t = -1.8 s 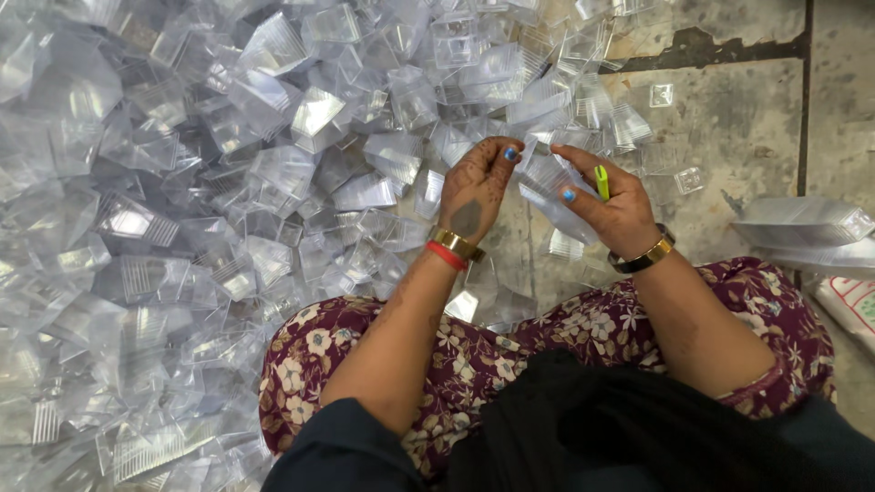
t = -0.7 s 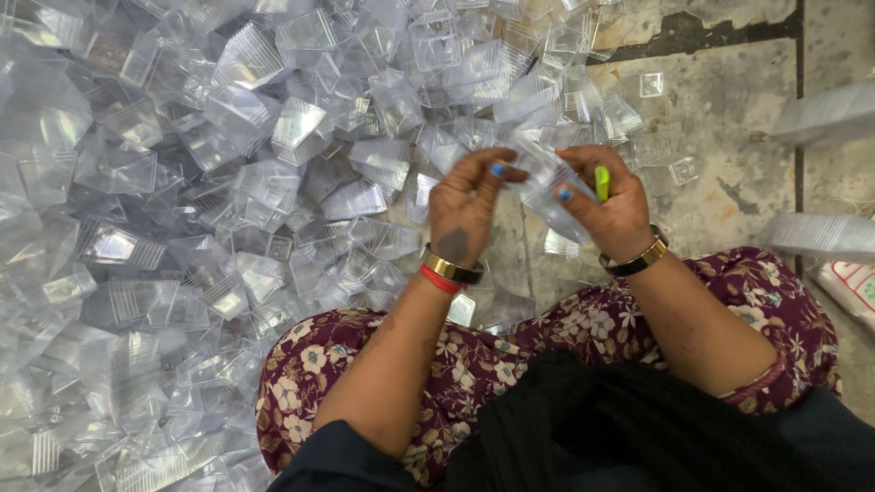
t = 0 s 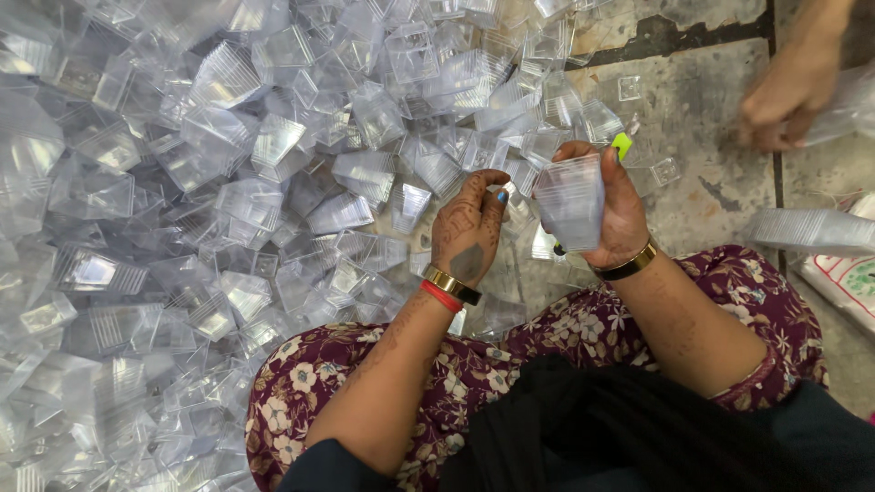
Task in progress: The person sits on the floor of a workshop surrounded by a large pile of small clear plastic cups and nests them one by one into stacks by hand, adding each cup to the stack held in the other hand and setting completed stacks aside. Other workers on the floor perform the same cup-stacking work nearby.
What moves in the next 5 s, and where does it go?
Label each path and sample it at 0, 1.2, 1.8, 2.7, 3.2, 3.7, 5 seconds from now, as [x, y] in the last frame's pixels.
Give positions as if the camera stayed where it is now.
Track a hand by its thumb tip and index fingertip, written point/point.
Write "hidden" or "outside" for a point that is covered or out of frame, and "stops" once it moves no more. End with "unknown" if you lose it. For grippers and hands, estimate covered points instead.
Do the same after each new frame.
stack of clear plastic cups: [571, 202] [609, 144] [583, 199] [572, 202] [585, 176] [596, 155] [589, 204]
neon green box cutter: [619, 148] [598, 194] [590, 143] [600, 133] hidden hidden [615, 138]
left hand: [499, 196]/[502, 179] [531, 221]/[534, 215] [547, 139]/[554, 128] [473, 172]/[476, 148] [474, 134]/[453, 129] [541, 124]/[538, 92] [495, 168]/[483, 146]
right hand: [617, 149]/[560, 157] [628, 122]/[605, 125] [558, 173]/[545, 125] [564, 159]/[551, 131] unknown

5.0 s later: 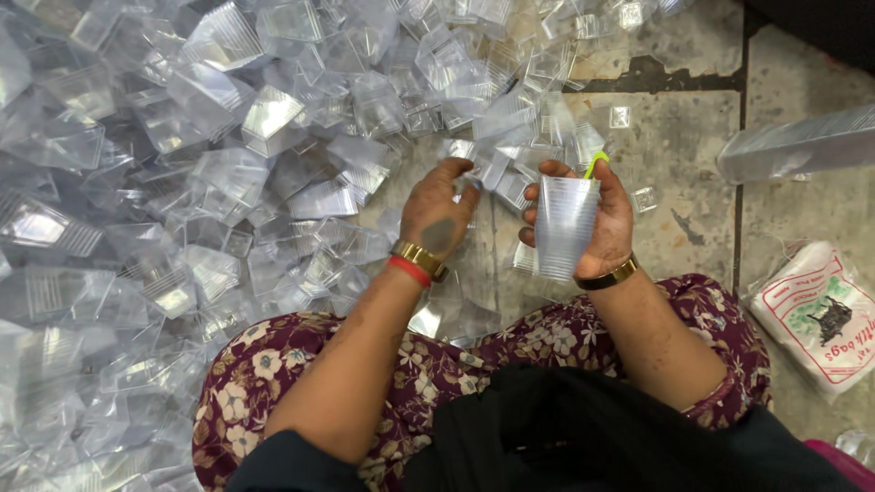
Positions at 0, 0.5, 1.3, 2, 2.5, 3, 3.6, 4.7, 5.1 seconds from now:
stack of clear plastic cups: [565, 225] [564, 234] [581, 246] [543, 249] [536, 232] [538, 236] [555, 235] [545, 221] [537, 229]
neon green box cutter: [595, 167] [590, 175] [596, 179] [584, 186] [582, 206] [591, 200] [615, 182] [588, 210] [579, 214]
clear plastic cup: hidden [460, 158] [484, 170] [510, 181] [522, 192] hidden hidden hidden hidden
left hand: [480, 181]/[470, 159] [481, 227]/[477, 183] [500, 194]/[464, 156] [499, 183]/[490, 150] [509, 196]/[508, 164] [439, 148]/[445, 150] [441, 163]/[435, 162] [505, 205]/[514, 195] [478, 190]/[487, 183]
right hand: [606, 164]/[548, 167] [617, 159]/[554, 182] [630, 166]/[559, 188] [555, 205]/[538, 174] [543, 218]/[540, 165] [557, 220]/[536, 168] [585, 202]/[563, 152] [547, 213]/[556, 160] [538, 218]/[543, 168]

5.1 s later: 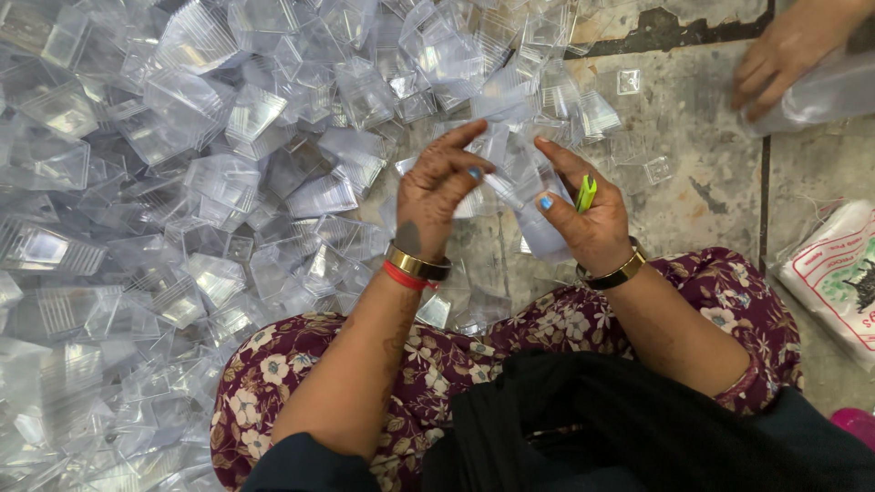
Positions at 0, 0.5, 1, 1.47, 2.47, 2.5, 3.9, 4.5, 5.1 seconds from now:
stack of clear plastic cups: [541, 212] [536, 208] [529, 210] [523, 212] [528, 235] [528, 236] [527, 181] [516, 188] [521, 212]
neon green box cutter: [585, 193] [581, 192] [567, 191] [551, 204] [549, 195] [548, 195] [589, 164] [572, 198] [573, 168]
left hand: [475, 176]/[484, 168] [469, 164]/[479, 159] [489, 167]/[492, 165] [496, 186]/[497, 183] [495, 190]/[500, 188] [496, 189]/[500, 185] [551, 224]/[484, 133] [483, 178]/[468, 127] [524, 251]/[513, 194]
right hand: [542, 201]/[545, 146] [539, 204]/[538, 152] [532, 203]/[530, 158] [518, 211]/[518, 163] [514, 221]/[514, 181] [516, 223]/[516, 182] [586, 158]/[554, 148] [524, 218]/[545, 135] [576, 176]/[572, 150]

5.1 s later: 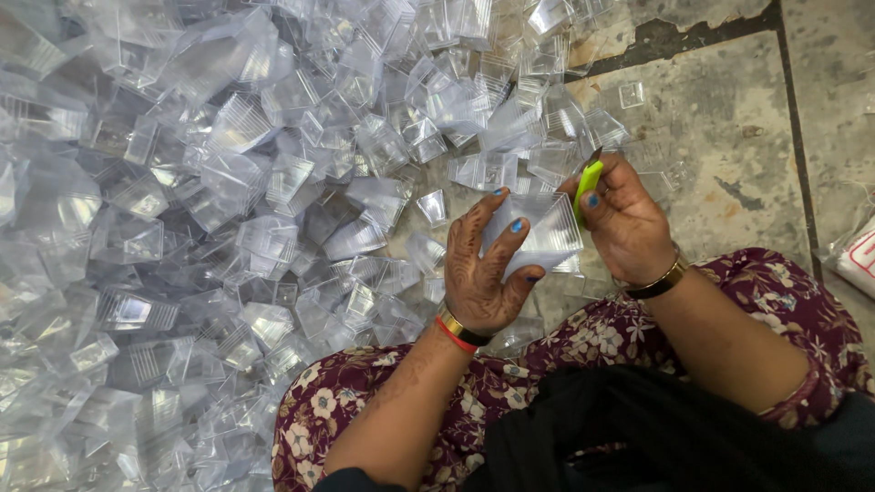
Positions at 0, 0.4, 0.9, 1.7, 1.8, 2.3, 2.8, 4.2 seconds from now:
stack of clear plastic cups: [536, 235] [533, 237] [548, 247] [536, 233] [536, 233] [543, 226] [414, 189] [631, 299]
neon green box cutter: [588, 184] [594, 189] [589, 217] [586, 249] [586, 247] [631, 198] [763, 303] [621, 350]
left hand: [545, 271]/[526, 219] [541, 277]/[511, 221] [554, 289]/[539, 238] [544, 271]/[531, 224] [543, 267]/[521, 215] [542, 257]/[521, 204] [384, 182]/[372, 151] [508, 223]/[492, 190]
right hand: [591, 192]/[584, 167] [595, 206]/[583, 191] [580, 292]/[579, 213] [557, 265]/[583, 241] [558, 259]/[583, 242] [630, 205]/[605, 163] [716, 298]/[775, 248] [651, 270]/[603, 247]

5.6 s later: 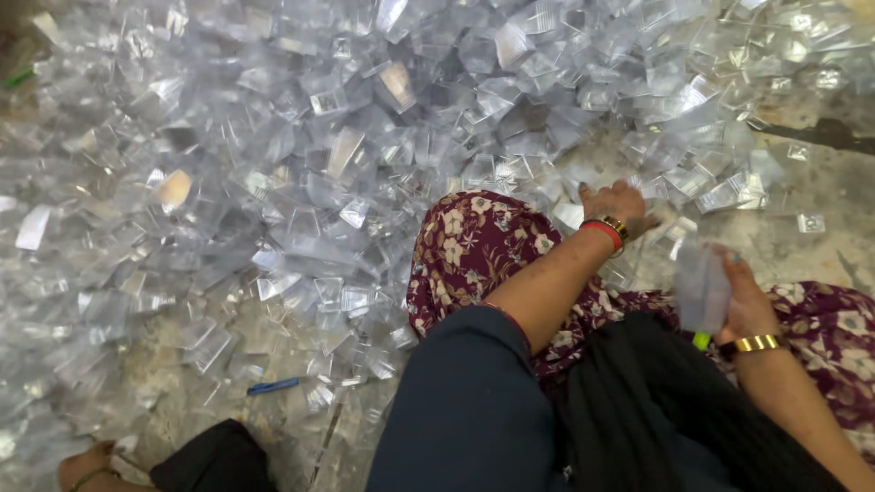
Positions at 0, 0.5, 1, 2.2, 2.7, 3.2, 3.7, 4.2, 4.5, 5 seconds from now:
stack of clear plastic cups: [701, 287] [697, 303] [789, 310] hidden [732, 247] [698, 312] [703, 344] [707, 326] [709, 310] [688, 265]
neon green box cutter: [701, 339] [711, 344] [721, 349] hidden hidden [805, 358] [811, 369] [779, 392] [767, 385] [794, 367]
left hand: [653, 217]/[634, 208] [718, 270]/[723, 271] [772, 268]/[766, 227] unknown
right hand: [724, 253]/[701, 246] [728, 270]/[698, 255] [844, 291]/[775, 268] unknown

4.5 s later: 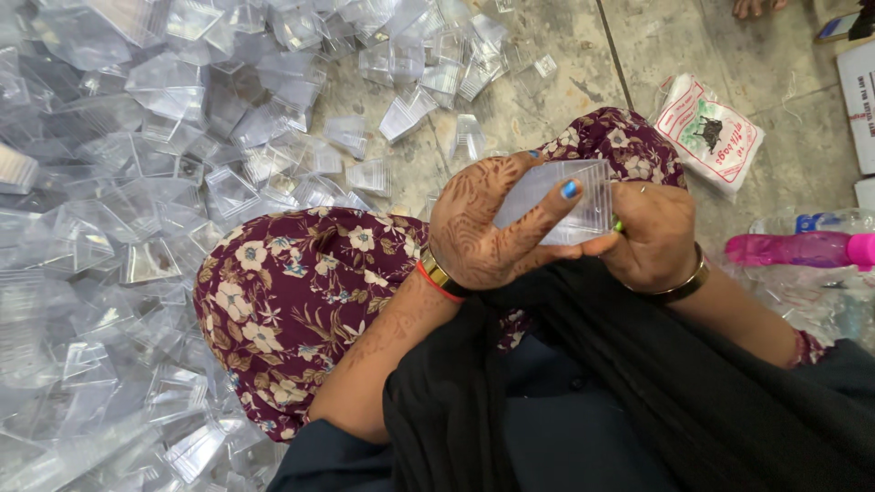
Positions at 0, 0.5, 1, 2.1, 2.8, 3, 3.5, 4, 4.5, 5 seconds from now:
stack of clear plastic cups: [558, 202] [506, 163] [518, 152] [509, 155] [471, 192] [489, 195] [449, 187] [467, 160] stops
neon green box cutter: [617, 225] [624, 198] [565, 200] [514, 212] [490, 235] [486, 219] [477, 175] [466, 125] [472, 116] [468, 123]
clear plastic cup: hidden hidden hidden hidden [383, 105] [371, 132] [409, 135] [439, 137] hidden hidden
left hand: [581, 253]/[580, 182] [493, 152]/[477, 98] [475, 140]/[470, 97] [381, 130]/[351, 116] [351, 93]/[341, 83] [352, 126]/[344, 105] [384, 131]/[385, 105] [426, 135]/[436, 106] [428, 107]/[417, 102] [437, 121]/[429, 117]
right hand: [582, 241]/[600, 211] [586, 221]/[597, 201] [538, 223]/[546, 157] [541, 110]/[487, 128] [470, 136]/[452, 150] [485, 146]/[467, 157] [436, 152]/[419, 144] [463, 122]/[438, 121] [461, 119]/[438, 110] [456, 125]/[436, 119]

